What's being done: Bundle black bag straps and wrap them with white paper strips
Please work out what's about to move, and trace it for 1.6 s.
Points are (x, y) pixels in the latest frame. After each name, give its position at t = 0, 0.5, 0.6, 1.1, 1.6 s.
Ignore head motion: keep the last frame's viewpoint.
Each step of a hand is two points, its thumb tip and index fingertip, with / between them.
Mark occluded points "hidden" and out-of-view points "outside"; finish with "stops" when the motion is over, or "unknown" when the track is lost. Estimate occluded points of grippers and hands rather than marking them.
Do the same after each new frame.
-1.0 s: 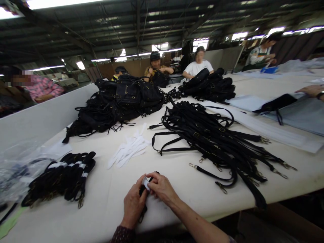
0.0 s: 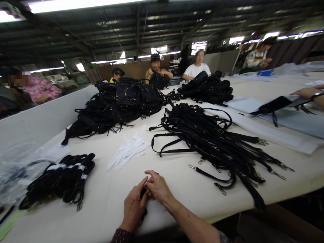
white paper strip: (148, 180) (145, 182) (145, 183) (147, 190) (149, 190)
right hand: (148, 185)/(143, 173) (146, 185)/(142, 179) (147, 186)/(143, 179) (147, 185)/(144, 186) (162, 200)/(159, 205)

